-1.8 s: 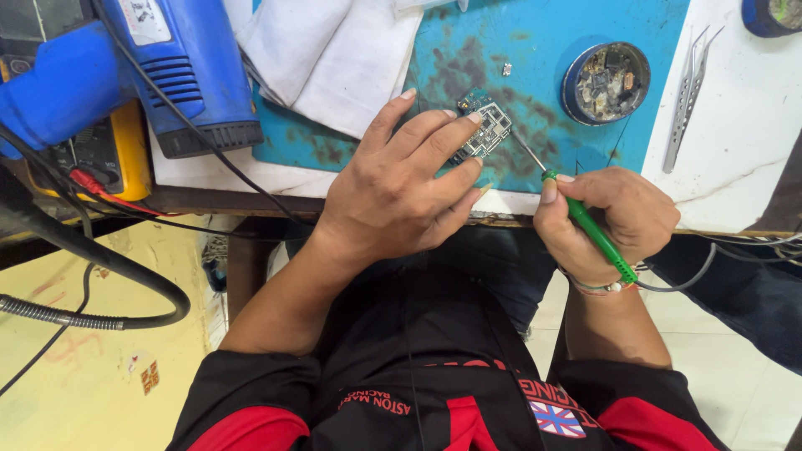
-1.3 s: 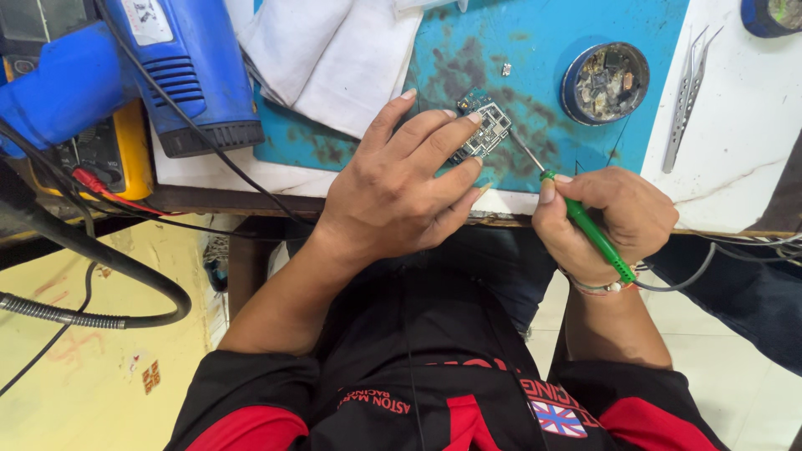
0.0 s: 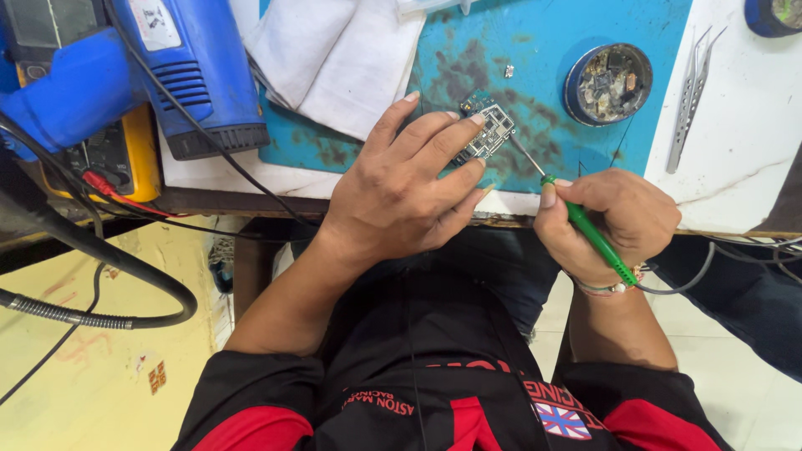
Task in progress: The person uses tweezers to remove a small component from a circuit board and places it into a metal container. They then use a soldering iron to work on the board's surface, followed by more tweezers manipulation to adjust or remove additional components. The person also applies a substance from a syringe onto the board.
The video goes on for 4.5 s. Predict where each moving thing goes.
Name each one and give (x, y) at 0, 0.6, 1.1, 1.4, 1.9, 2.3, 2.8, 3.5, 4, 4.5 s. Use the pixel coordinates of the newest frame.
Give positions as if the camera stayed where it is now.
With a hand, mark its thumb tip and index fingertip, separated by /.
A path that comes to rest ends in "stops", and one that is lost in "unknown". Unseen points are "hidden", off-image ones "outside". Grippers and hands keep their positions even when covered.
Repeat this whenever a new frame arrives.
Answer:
green soldering iron: (578, 218) (575, 221) (572, 223) (571, 221) (569, 223) (564, 228) (567, 228) (560, 233) (559, 229) (564, 226)
right hand: (554, 184)/(573, 192) (549, 186)/(569, 194) (547, 188)/(568, 197) (547, 187)/(567, 196) (545, 189)/(566, 200) (539, 194)/(559, 203) (539, 196)/(556, 203) (534, 198)/(551, 205) (535, 195)/(555, 204) (536, 192)/(557, 203)

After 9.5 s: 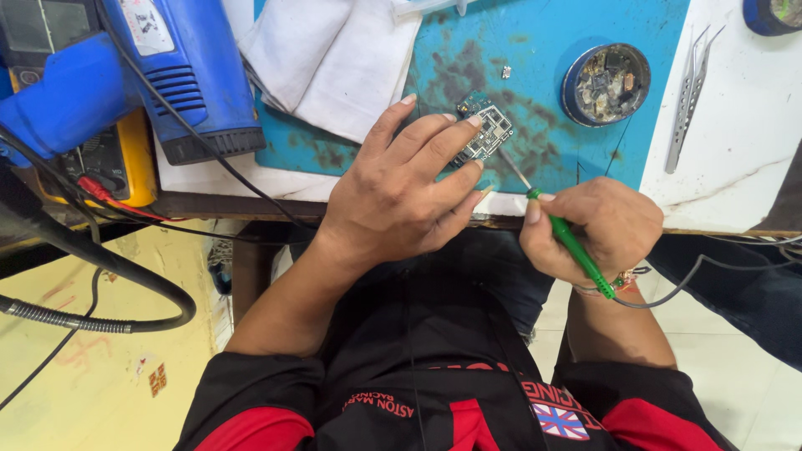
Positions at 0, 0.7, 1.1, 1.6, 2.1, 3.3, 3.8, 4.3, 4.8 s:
right hand: (536, 197)/(554, 205) (541, 191)/(561, 202) (543, 188)/(564, 200) (542, 188)/(563, 200) (541, 189)/(560, 199) (549, 185)/(566, 193) stops

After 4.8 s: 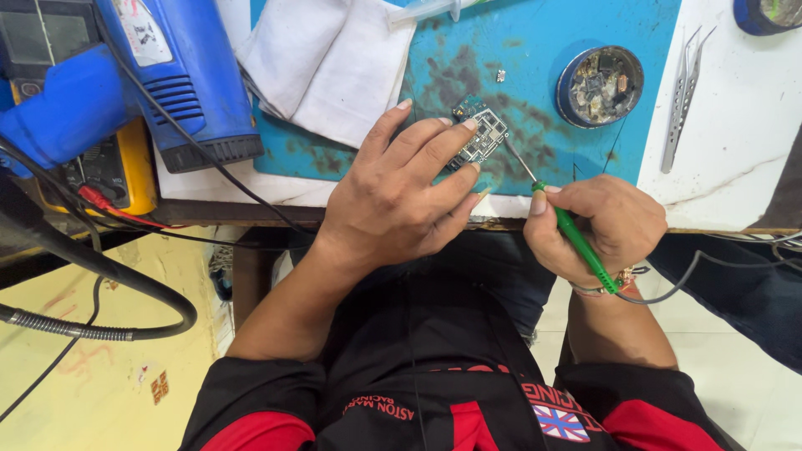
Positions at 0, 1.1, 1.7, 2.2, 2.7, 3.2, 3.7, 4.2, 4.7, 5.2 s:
green soldering iron: (565, 224) (567, 223) (572, 218) outside hidden hidden hidden hidden hidden hidden
curved metal tweezers: (680, 101) (680, 101) (680, 101) (680, 101) (680, 101) (680, 101) (680, 101) (764, 133) (609, 183) (559, 194)
right hand: (545, 186)/(561, 195) (544, 188)/(561, 195) (548, 183)/(566, 187) outside outside outside (692, 110)/(730, 102) (774, 166)/(784, 156) (586, 178)/(591, 161) (546, 180)/(560, 178)

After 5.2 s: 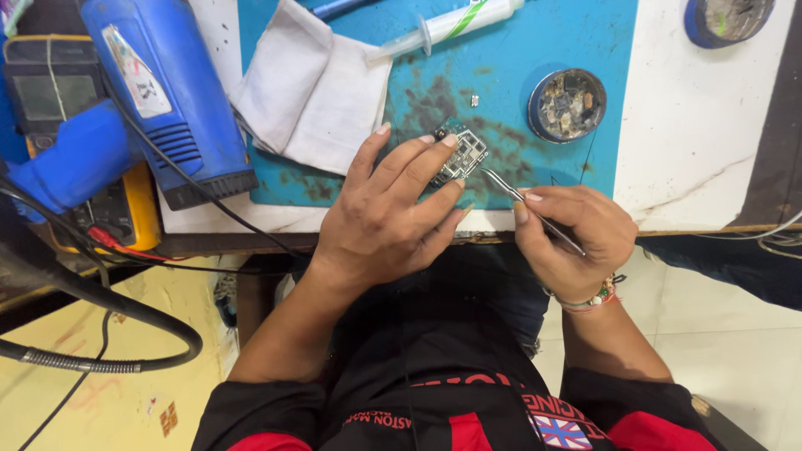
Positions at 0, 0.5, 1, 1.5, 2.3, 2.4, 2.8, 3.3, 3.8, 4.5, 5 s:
curved metal tweezers: (533, 212) (519, 213) (520, 214) (518, 214) (516, 220) (514, 220) (516, 221) (518, 218) (521, 209) stops
right hand: (521, 198)/(533, 197) (508, 206)/(518, 202) (511, 205)/(519, 201) (507, 207)/(517, 204) (508, 212)/(516, 209) (508, 213)/(516, 210) (509, 213)/(517, 211) (510, 211)/(517, 208) (516, 204)/(523, 202) stops

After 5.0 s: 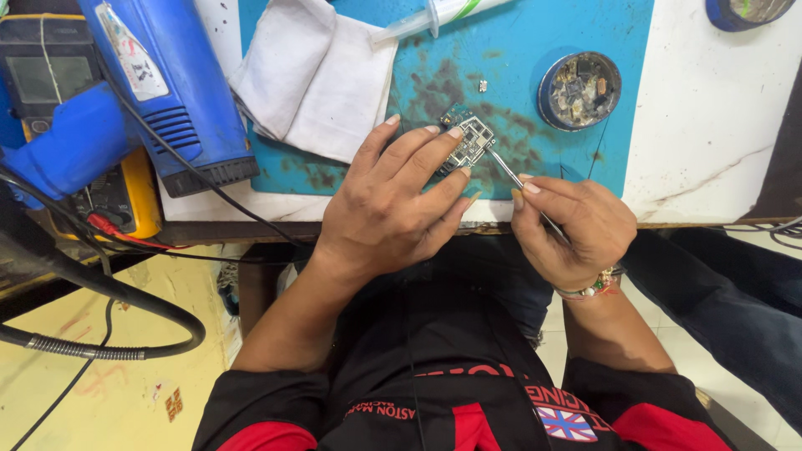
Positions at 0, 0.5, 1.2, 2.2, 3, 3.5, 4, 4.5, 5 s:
curved metal tweezers: (528, 197) (531, 192) (528, 202) (566, 205) (544, 184) stops
small green circuit board: (465, 140) (464, 140) (466, 143) (465, 155) (461, 162) stops
left hand: (467, 202)/(462, 170) (466, 202)/(462, 170) (465, 203)/(459, 176) (465, 194)/(474, 92) (474, 196)/(467, 102) (475, 195)/(471, 101) stops
right hand: (521, 190)/(531, 188) (522, 186)/(533, 184) (518, 197)/(529, 194) (550, 183)/(563, 174) (523, 168)/(534, 161) stops

